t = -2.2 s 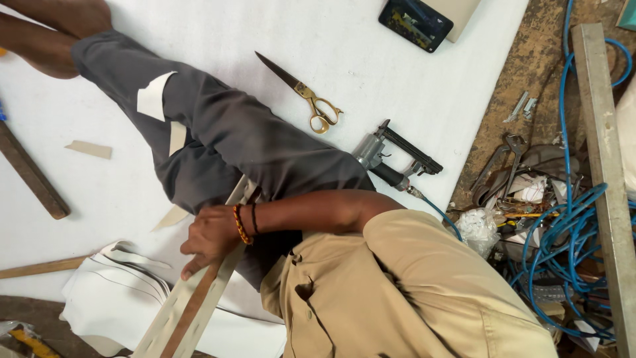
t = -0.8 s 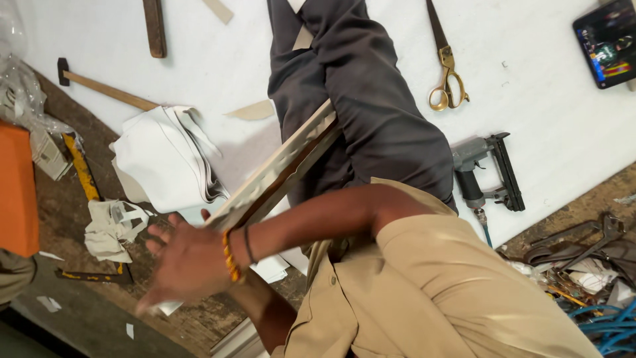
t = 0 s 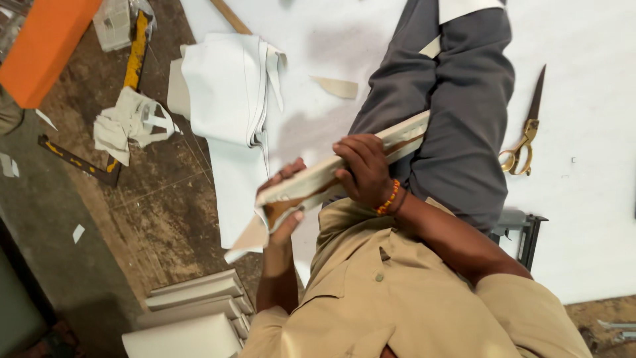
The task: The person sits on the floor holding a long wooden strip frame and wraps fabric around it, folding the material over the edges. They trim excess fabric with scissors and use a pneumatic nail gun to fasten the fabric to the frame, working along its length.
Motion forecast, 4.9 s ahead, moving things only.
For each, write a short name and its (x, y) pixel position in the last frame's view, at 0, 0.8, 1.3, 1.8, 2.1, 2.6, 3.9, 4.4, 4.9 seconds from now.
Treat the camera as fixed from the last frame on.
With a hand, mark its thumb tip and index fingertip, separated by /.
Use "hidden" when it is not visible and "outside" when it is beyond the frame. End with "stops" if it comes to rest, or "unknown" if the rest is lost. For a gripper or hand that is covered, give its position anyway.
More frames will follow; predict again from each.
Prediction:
wooden panel wrapped in beige fabric: (333, 175) (346, 182) (348, 176) (375, 133) (433, 134) (457, 182) (434, 90) (476, 76) (381, 99)
left hand: (304, 214)/(281, 175) (245, 228)/(300, 190) (273, 171)/(320, 181) (344, 125)/(351, 110) (398, 123)/(415, 87) (446, 190)/(457, 132) (424, 37)/(426, 57) outside/(548, 19) (401, 129)/(394, 70)
right hand: (337, 171)/(338, 148) (346, 218)/(340, 204) (382, 172)/(376, 133) (413, 148)/(394, 90) (424, 161)/(467, 119) (455, 191)/(526, 172) (420, 133)/(461, 84) (419, 118)/(499, 75) (386, 140)/(414, 94)

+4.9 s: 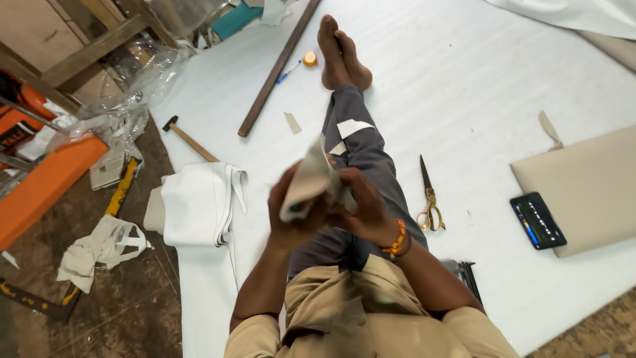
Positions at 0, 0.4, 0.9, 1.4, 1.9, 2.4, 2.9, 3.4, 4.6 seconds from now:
wooden panel wrapped in beige fabric: (313, 184) (345, 246) (323, 190) (351, 225) (367, 224) (318, 164) (328, 197) (323, 199) (320, 194)
left hand: (328, 198)/(315, 164) (364, 265)/(359, 215) (338, 208)/(332, 157) (361, 239)/(372, 191) (379, 236)/(380, 193) (337, 212)/(324, 203) (379, 258)/(392, 231) (381, 263)/(390, 250) (376, 265)/(380, 257)
right hand: (327, 216)/(336, 179) (343, 228)/(341, 209) (352, 200)/(342, 180) (345, 212)/(342, 196) (353, 178)/(347, 166) (333, 145)/(332, 119) (345, 191)/(330, 183) (407, 285)/(423, 276) (382, 272)/(390, 266)

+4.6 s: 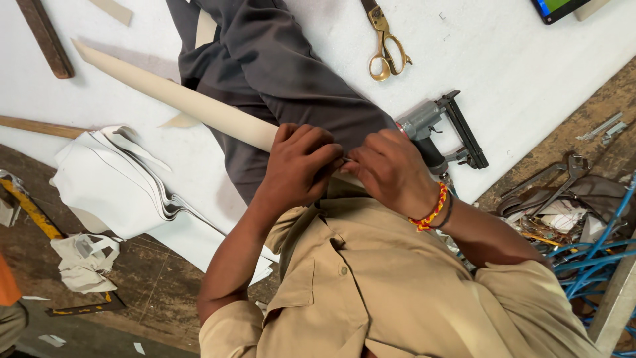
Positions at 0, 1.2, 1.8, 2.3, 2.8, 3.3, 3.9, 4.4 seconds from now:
wooden panel wrapped in beige fabric: (224, 117) (235, 146) (249, 222) (174, 189) (164, 213) (160, 195) (125, 169) (124, 150)
left hand: (339, 163)/(339, 153) (320, 213)/(328, 192) (255, 298)/(223, 179) (194, 167)/(106, 141) (157, 178)/(130, 152) (183, 185)/(121, 149) (154, 162)/(61, 110) (137, 147)/(63, 86)
right hand: (349, 168)/(355, 158) (342, 198)/(342, 190) (288, 225)/(290, 225) (153, 140)/(168, 150) (145, 190)/(164, 180) (160, 156)/(184, 154) (114, 112)/(153, 113) (113, 102)/(149, 109)

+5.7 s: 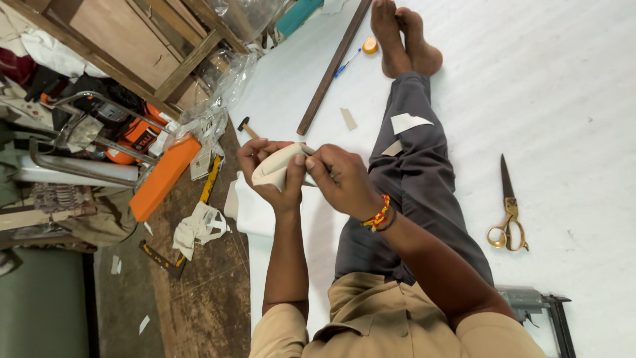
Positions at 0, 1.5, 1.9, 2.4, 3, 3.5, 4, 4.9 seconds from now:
wooden panel wrapped in beige fabric: (288, 167) (279, 135) (315, 158) (323, 156) (326, 155) (322, 147) (357, 138) (369, 115)
pneumatic staple gun: (535, 313) (530, 330) (460, 239) (390, 203) (390, 199) (443, 192) (552, 308) (510, 330)
left hand: (300, 154)/(267, 141) (258, 108)/(230, 112) (325, 141)/(290, 136) (344, 150)/(309, 143) (346, 148)/(312, 143) (326, 121)/(295, 120) (375, 148)/(347, 100) (398, 117)/(366, 70)
right hand: (310, 160)/(317, 168) (502, 328)/(520, 321) (453, 246)/(480, 227) (385, 219)/(383, 210) (389, 219)/(383, 211) (434, 218)/(451, 199) (520, 308)/(547, 297) (385, 74)/(368, 78)

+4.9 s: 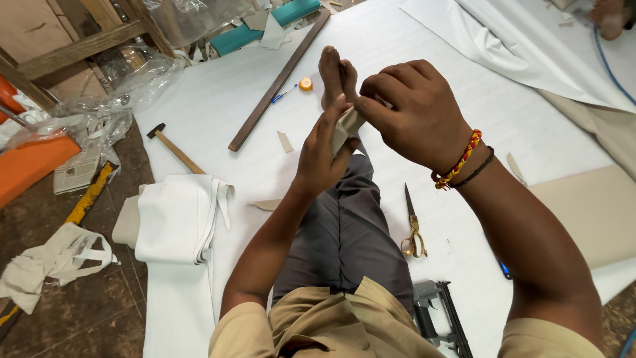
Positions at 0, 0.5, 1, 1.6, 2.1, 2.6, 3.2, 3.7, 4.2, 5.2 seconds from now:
wooden panel wrapped in beige fabric: (343, 131) (351, 118) (350, 119) (322, 158) (359, 57) (315, 108) (355, 184) (373, 222) (369, 223) (380, 215)
left hand: (357, 139)/(340, 96) (350, 125)/(345, 92) (360, 115)/(349, 84) (375, 107)/(356, 90) (365, 54)/(354, 13) (309, 24)/outside (295, 249)/(276, 221) (351, 305)/(344, 297) (340, 295)/(348, 283) (358, 293)/(339, 282)
right hand: (371, 99)/(358, 98) (374, 96)/(377, 97) (375, 106)/(366, 92) (388, 88)/(403, 91) (394, 8)/(396, 2) (362, 99)/(401, 70) (361, 197)/(352, 176) (383, 234)/(375, 222) (352, 287)/(355, 282) (356, 284)/(357, 280)

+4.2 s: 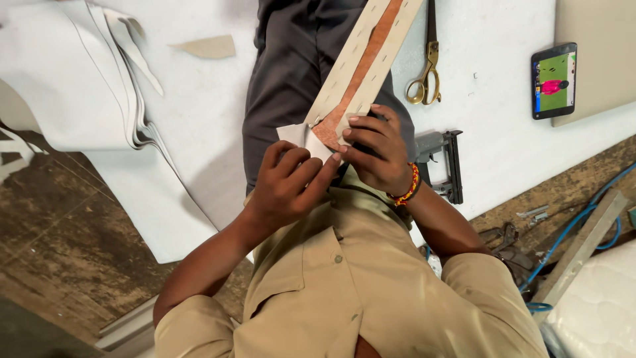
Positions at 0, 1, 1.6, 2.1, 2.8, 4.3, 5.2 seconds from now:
wooden panel wrapped in beige fabric: (363, 65) (380, 61) (374, 48) (354, 46) (360, 54) (357, 93) (383, 109)
left hand: (323, 171)/(333, 158) (343, 185)/(317, 172) (306, 160)/(295, 153) (273, 157)/(270, 154) (298, 181)/(263, 170) (339, 35)/(308, 63) (378, 96)/(346, 103)
right hand: (340, 152)/(343, 149) (342, 169)/(343, 161) (316, 153)/(314, 128) (295, 128)/(298, 111) (300, 129)/(299, 126) (378, 70)/(350, 60) (385, 60)/(379, 48)

